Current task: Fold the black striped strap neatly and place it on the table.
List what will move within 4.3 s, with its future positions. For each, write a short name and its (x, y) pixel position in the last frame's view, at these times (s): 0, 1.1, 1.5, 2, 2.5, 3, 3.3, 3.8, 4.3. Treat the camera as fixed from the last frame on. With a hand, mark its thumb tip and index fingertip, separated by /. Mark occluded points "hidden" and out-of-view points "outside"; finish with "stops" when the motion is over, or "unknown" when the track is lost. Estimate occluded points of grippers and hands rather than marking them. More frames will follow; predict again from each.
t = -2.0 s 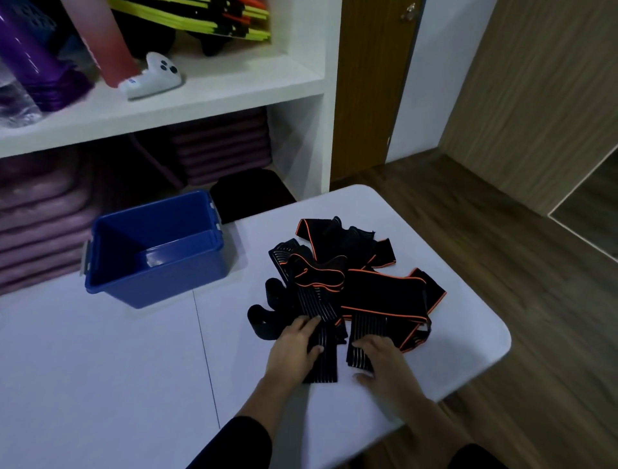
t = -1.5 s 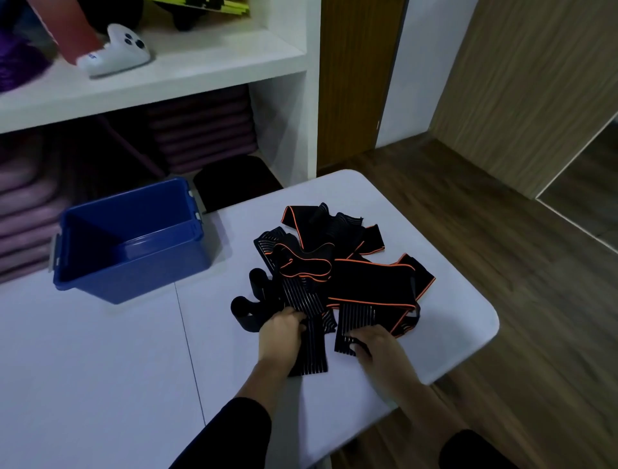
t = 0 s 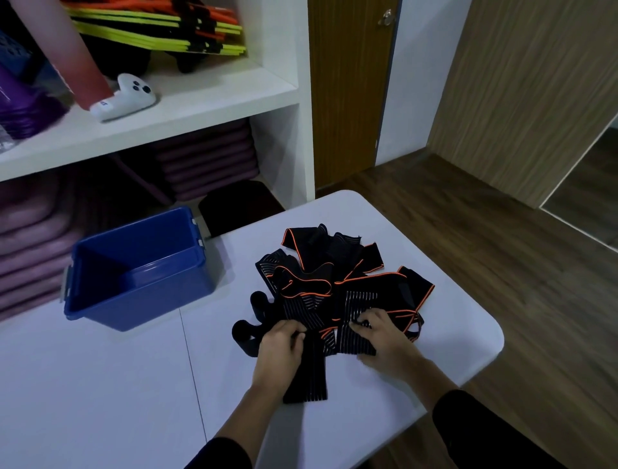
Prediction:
black striped strap: (355, 317) (248, 223) (222, 217) (183, 206) outside outside outside outside outside
left hand: (299, 334)/(306, 332) (199, 103)/(209, 97) (168, 93)/(174, 86) (76, 67)/(104, 62) outside outside outside outside outside
right hand: (355, 352)/(350, 317) (276, 88)/(265, 93) (200, 68)/(191, 86) (123, 33)/(121, 43) outside outside outside outside outside

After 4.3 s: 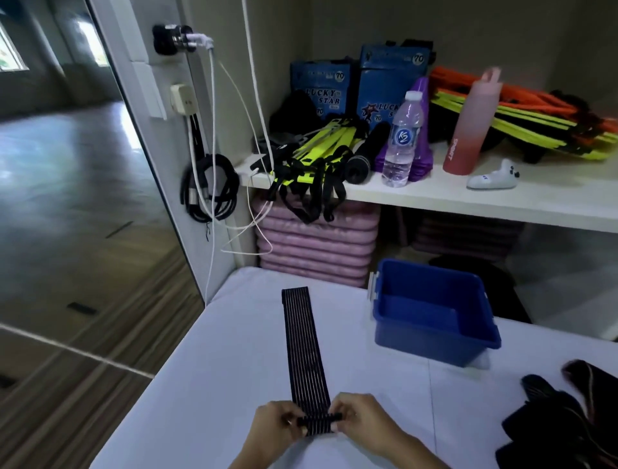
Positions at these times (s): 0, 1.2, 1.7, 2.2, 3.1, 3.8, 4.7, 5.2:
black striped strap: (306, 363) (316, 402) (313, 391) (314, 394) (311, 397) (310, 393) (308, 411) (310, 412)
left hand: (304, 435)/(306, 431) outside (310, 452)/(307, 439) (319, 460)/(318, 433) (318, 451)/(311, 425) (310, 426)/(295, 397) (302, 417)/(296, 409) (307, 430)/(299, 414)
right hand: (337, 431)/(332, 424) outside/(336, 468) (336, 442)/(336, 435) outside/(331, 441) (330, 462)/(326, 430) (330, 417)/(332, 394) (333, 412)/(314, 391) (324, 422)/(316, 404)

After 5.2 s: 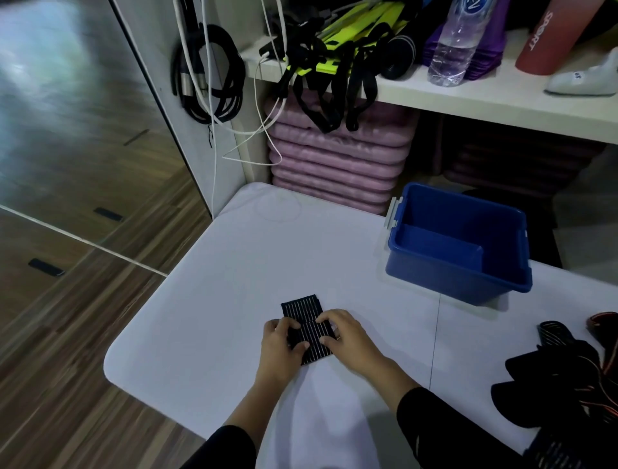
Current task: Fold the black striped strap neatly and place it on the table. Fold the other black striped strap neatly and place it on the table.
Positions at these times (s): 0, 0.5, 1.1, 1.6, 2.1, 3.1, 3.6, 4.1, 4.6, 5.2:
black striped strap: (309, 329) (308, 331) (314, 342) (301, 309) (268, 252) (266, 245) (262, 242) stops
black striped strap: hidden hidden hidden hidden hidden hidden (564, 463) (564, 463) outside outside
left hand: (305, 343)/(299, 328) (304, 350)/(295, 319) (303, 357)/(301, 327) (289, 314)/(279, 291) (249, 239)/(247, 232) (250, 240)/(243, 223) (314, 316)/(322, 305) (475, 448)/(482, 434) outside outside
right hand: (323, 338)/(316, 322) (327, 345)/(317, 306) (326, 353)/(320, 325) (310, 312)/(312, 291) (277, 243)/(274, 240) (269, 244)/(280, 228) (336, 319)/(349, 305) (530, 459)/(528, 446) outside outside

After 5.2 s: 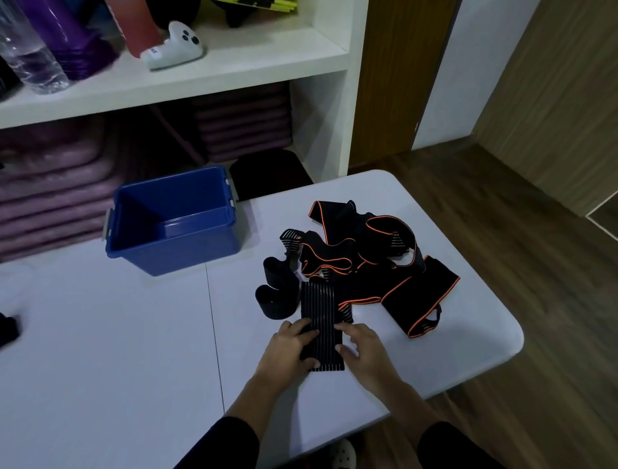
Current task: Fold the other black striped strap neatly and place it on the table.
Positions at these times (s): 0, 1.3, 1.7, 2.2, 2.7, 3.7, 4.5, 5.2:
black striped strap: (320, 324) (286, 302) (277, 313) (275, 317) (292, 297) (160, 228) outside outside
left hand: (319, 361)/(318, 325) (248, 289)/(249, 280) (225, 298)/(227, 291) (225, 309)/(230, 303) (228, 269)/(233, 261) (69, 118)/(36, 79) outside outside
right hand: (337, 345)/(334, 324) (314, 301)/(317, 283) (332, 302)/(325, 287) (288, 279)/(294, 257) (310, 222)/(305, 207) (106, 118)/(81, 87) outside outside

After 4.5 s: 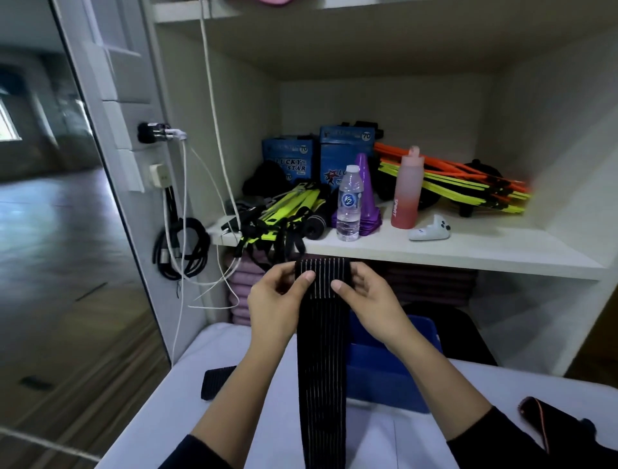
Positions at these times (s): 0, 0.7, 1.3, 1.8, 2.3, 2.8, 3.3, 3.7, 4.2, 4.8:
black striped strap: (323, 360) (279, 289) (283, 380) (286, 466) (288, 466) (290, 449) (291, 439) (291, 447) (288, 455) (286, 461)
left hand: (309, 273)/(306, 265) (265, 231)/(266, 229) (269, 421)/(274, 411) outside (261, 465)/(261, 444) (276, 380)/(273, 368) (279, 373)/(281, 357) (274, 390)/(271, 375) (264, 451)/(264, 432) outside
right hand: (332, 282)/(329, 267) (289, 233)/(288, 227) (298, 415)/(294, 411) outside outside/(317, 456) (296, 382)/(303, 367) (295, 377)/(300, 359) (301, 390)/(305, 375) (303, 446)/(304, 422) outside

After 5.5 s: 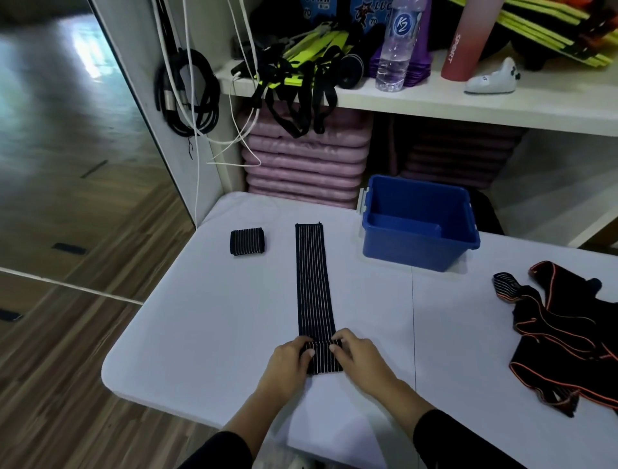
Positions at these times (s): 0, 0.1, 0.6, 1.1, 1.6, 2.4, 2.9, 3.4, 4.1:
black striped strap: (315, 300) (314, 303) (314, 303) (310, 307) (311, 301) (301, 306) (300, 316) (301, 321) (300, 322)
left hand: (311, 348)/(312, 339) (306, 349)/(305, 336) (314, 375)/(313, 344) (308, 349)/(305, 326) (311, 354)/(310, 335) (305, 352)/(306, 326) (299, 332)/(297, 315) (298, 330)/(294, 323) (288, 328)/(284, 315)
right hand: (331, 346)/(331, 341) (331, 350)/(331, 333) (330, 373)/(323, 344) (328, 348)/(322, 328) (326, 353)/(321, 329) (328, 344)/(316, 325) (320, 331)/(311, 311) (315, 325)/(316, 325) (314, 327)/(321, 309)

